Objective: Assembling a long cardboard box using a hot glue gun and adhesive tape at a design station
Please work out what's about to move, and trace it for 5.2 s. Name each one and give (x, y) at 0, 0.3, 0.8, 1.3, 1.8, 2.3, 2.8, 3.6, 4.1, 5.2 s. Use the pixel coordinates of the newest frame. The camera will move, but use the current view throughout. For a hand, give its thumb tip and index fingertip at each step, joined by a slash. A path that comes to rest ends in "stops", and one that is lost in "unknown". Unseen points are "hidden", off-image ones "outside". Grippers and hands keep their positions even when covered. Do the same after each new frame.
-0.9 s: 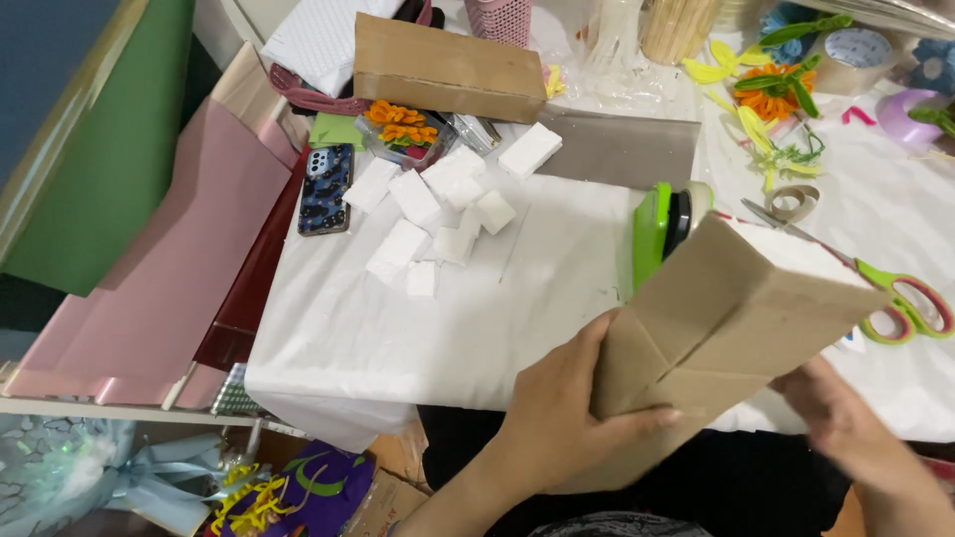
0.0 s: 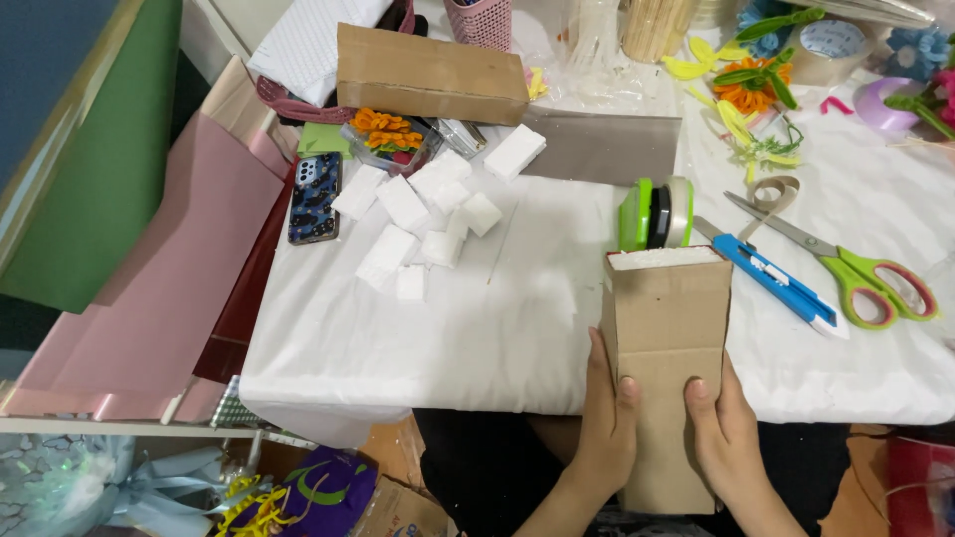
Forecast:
long brown cardboard box with white foam inside: (667, 376) (597, 341) (620, 355) (598, 352) (596, 356) (573, 370) (568, 364) (584, 351) (583, 350) (556, 383)
strip of clear adhesive tape: hidden hidden hidden hidden hidden hidden hidden (709, 408) (679, 397) hidden
left hand: (632, 379)/(595, 331) (562, 341)/(530, 315) (570, 389)/(497, 337) (641, 398)/(638, 318) (668, 390)/(650, 318) (600, 426)/(603, 325) (615, 425)/(614, 314) (634, 407)/(633, 312) (633, 411)/(635, 310) (526, 471)/(485, 418)
right hand: (692, 380)/(699, 338) (682, 404)/(700, 323) (740, 420)/(736, 359) (708, 386)/(718, 358) (724, 380)/(711, 362) (734, 311)/(724, 312) (678, 278)/(672, 284) (720, 450)/(731, 461) (692, 455)/(694, 463) (658, 369)/(643, 370)

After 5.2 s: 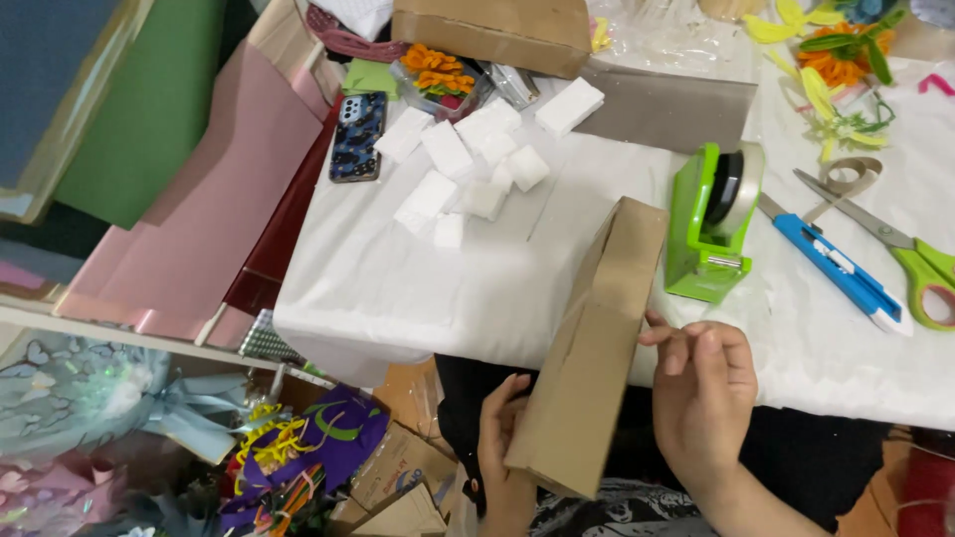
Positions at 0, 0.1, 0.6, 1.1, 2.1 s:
long brown cardboard box with white foam inside: (591, 346) (573, 341) (568, 284) (562, 313) (881, 381)
left hand: (550, 427)/(514, 372) (505, 438)/(486, 399) (557, 455)/(444, 376) (505, 399)/(458, 353) (702, 390)/(702, 282)
right hand: (709, 341)/(691, 340) (686, 327)/(668, 325) (720, 391)/(698, 404) (839, 392)/(805, 400) (727, 419)/(710, 428)

